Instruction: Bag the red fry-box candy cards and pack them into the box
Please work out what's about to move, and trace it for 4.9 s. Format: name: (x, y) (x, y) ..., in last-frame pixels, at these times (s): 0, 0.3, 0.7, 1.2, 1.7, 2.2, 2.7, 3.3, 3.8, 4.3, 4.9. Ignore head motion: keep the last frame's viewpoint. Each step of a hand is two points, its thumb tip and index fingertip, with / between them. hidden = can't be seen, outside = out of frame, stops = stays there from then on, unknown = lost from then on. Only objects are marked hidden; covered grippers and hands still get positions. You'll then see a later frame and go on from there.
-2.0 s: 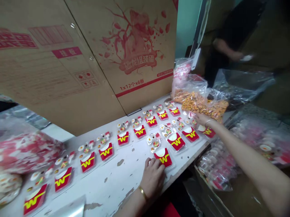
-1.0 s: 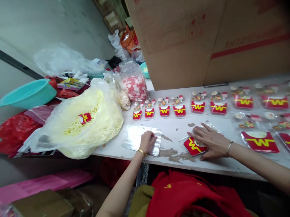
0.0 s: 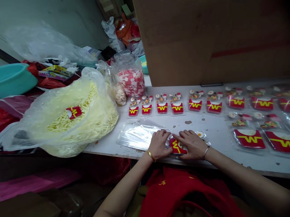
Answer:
red fry-box candy card: (185, 145) (184, 146) (184, 142) (187, 139) (190, 139) (182, 145) (239, 144) outside outside stops
red fry-box candy card: (246, 133) (246, 133) (246, 133) (246, 133) (246, 133) (246, 133) (246, 133) (230, 131) (210, 141) (192, 145) (192, 147)
clear plastic sleeve: (150, 133) (152, 129) (154, 131) (171, 136) (187, 139) (186, 146) (260, 148) outside hidden hidden hidden
clear plastic sleeve: hidden hidden hidden hidden hidden hidden hidden (157, 130) (150, 135) (155, 135) (162, 128)
left hand: (172, 147)/(171, 134) (164, 143)/(167, 134) (165, 145)/(164, 149) (179, 143)/(178, 137) (180, 137)/(179, 137) (205, 127)/(201, 128) (222, 108)/(217, 103) (251, 144)/(251, 143) (179, 137)/(176, 134) (171, 135)/(170, 137) (178, 144)/(182, 133)
right hand: (181, 156)/(173, 136) (180, 157)/(174, 136) (176, 149)/(175, 131) (182, 156)/(179, 128) (208, 143)/(210, 137) (204, 132)/(202, 136) (245, 123)/(233, 120) outside (218, 155)/(207, 129) (193, 159)/(184, 134) (188, 159)/(182, 136)

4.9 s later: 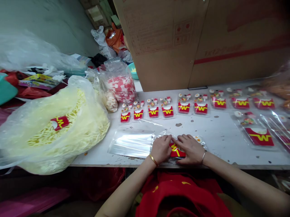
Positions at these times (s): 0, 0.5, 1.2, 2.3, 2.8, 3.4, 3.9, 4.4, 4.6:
red fry-box candy card: (185, 149) (199, 154) (205, 159) (205, 151) (204, 148) (201, 145) (200, 143) (205, 142) (202, 143)
clear plastic sleeve: (152, 134) (169, 134) (181, 134) (173, 135) (173, 132) (175, 135) (182, 142) (197, 144) (197, 146)
left hand: (169, 148)/(172, 137) (184, 156)/(187, 142) (183, 151)/(179, 149) (184, 152)/(181, 157) (188, 150)/(186, 153) (192, 152)/(188, 154) (188, 143)/(191, 138) (191, 142)/(191, 140) (198, 142)/(197, 140)
right hand: (179, 162)/(173, 140) (189, 163)/(186, 143) (196, 169)/(194, 145) (193, 155)/(196, 136) (192, 151)/(196, 133) (197, 152)/(195, 140) (198, 149)/(192, 138) (229, 142)/(234, 136) (231, 141)/(224, 138)

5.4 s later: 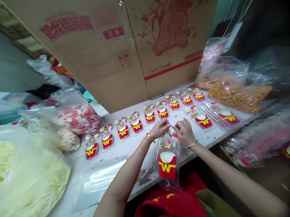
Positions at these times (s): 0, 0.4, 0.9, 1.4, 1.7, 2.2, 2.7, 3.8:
red fry-box candy card: (167, 159) (170, 156) (175, 149) (209, 123) (226, 110) (223, 114) stops
red fry-box candy card: (200, 118) (200, 118) (200, 118) (200, 118) (198, 115) (177, 150) (158, 160) (166, 165)
clear plastic sleeve: (167, 160) (171, 157) (178, 149) (212, 122) (228, 109) hidden hidden hidden
clear plastic sleeve: hidden hidden hidden hidden hidden (105, 181) (96, 191) (133, 159)
left hand: (172, 125)/(168, 127) (176, 122)/(172, 123) (170, 115)/(167, 119) (197, 120)/(195, 116) (206, 127)/(205, 125) (168, 163)/(170, 157) (122, 174)/(120, 174) (146, 170)/(147, 161)
right hand: (174, 127)/(175, 130) (177, 123)/(178, 126) (181, 125)/(180, 123) unknown

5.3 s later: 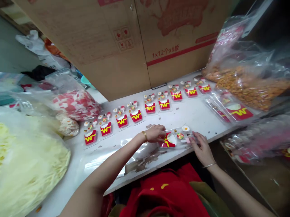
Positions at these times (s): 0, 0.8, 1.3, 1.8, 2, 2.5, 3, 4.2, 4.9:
red fry-box candy card: (174, 139) (179, 150) (198, 123) (205, 125) stops
red fry-box candy card: (150, 105) (150, 105) (149, 110) (155, 142) (155, 143) (153, 152) (159, 151) (166, 146) (158, 148)
clear plastic sleeve: (164, 143) (178, 150) (199, 120) hidden hidden hidden hidden hidden hidden
clear plastic sleeve: hidden hidden hidden (92, 176) (92, 176) (102, 170) (116, 156) (141, 157) (149, 155)
left hand: (165, 143)/(164, 139) (184, 117)/(181, 119) (159, 118)/(155, 117) (135, 160)/(135, 156) (119, 162)/(116, 161) (130, 155)/(130, 159) (143, 155)/(142, 151) (160, 157)/(158, 154) (163, 141)/(163, 141)
right hand: (191, 139)/(192, 133) (183, 121)/(186, 124) (185, 133)/(182, 120) (164, 161)/(148, 142) (158, 163)/(140, 144) (153, 165)/(138, 148) (156, 164)/(144, 146) (161, 160)/(155, 136) (175, 138)/(173, 133)

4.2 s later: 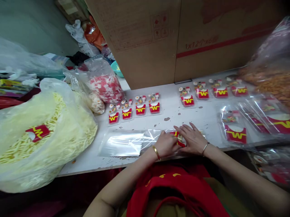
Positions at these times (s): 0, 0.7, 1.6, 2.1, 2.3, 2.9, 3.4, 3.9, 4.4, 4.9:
red fry-box candy card: (185, 139) (176, 138) (222, 131) (239, 122) (237, 128) stops
red fry-box candy card: (187, 98) (187, 98) (187, 98) (186, 116) (183, 134) (178, 133) (179, 144) (180, 144) (177, 135) (185, 133)
clear plastic sleeve: (163, 140) (172, 139) (231, 128) (252, 115) hidden hidden hidden hidden hidden hidden
clear plastic sleeve: hidden hidden hidden hidden (126, 141) (120, 145) (140, 134) (149, 129) (157, 127) (174, 138)
left hand: (179, 146)/(176, 143) (184, 132)/(183, 132) (200, 105)/(198, 100) (188, 126)/(187, 125) (174, 145)/(176, 140) (139, 138)/(139, 140) (162, 138)/(161, 139) (161, 142)/(162, 139) (174, 142)/(171, 145) (176, 139)/(178, 130)
right hand: (178, 149)/(175, 127) (198, 132)/(194, 128) (227, 111)/(222, 109) (213, 123)/(210, 107) (190, 145)/(179, 124) (169, 144)/(167, 124) (174, 159)/(165, 133) (173, 155)/(169, 134) (173, 143)/(175, 123) (185, 142)/(191, 119)

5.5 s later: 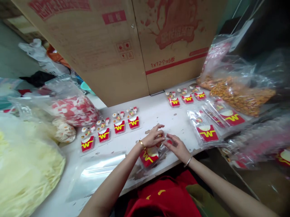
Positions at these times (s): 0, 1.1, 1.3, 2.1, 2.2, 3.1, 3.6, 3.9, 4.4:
red fry-box candy card: (152, 153) (156, 160) (168, 153) (185, 132) stops
red fry-box candy card: (133, 119) (133, 119) (133, 119) (140, 135) (143, 144) (141, 158) (142, 164) (145, 162) (153, 162)
clear plastic sleeve: (150, 156) (154, 162) (166, 154) (178, 134) hidden hidden hidden hidden hidden
clear plastic sleeve: hidden hidden hidden (96, 179) (96, 179) (92, 180) (95, 174) (99, 170) (114, 158)
left hand: (165, 139)/(164, 139) (167, 134)/(166, 136) (168, 125)/(166, 127) (146, 151)/(145, 145) (146, 164)/(144, 156) (114, 169)/(115, 171) (118, 170)/(122, 168) (130, 175)/(128, 160) (137, 167)/(140, 159)
right hand: (166, 142)/(167, 134) (170, 139)/(170, 141) (173, 131)/(174, 126) (163, 148)/(157, 136) (159, 155)/(147, 140) (139, 175)/(128, 153) (139, 183)/(126, 158) (141, 180)/(131, 158) (148, 179)/(141, 155)

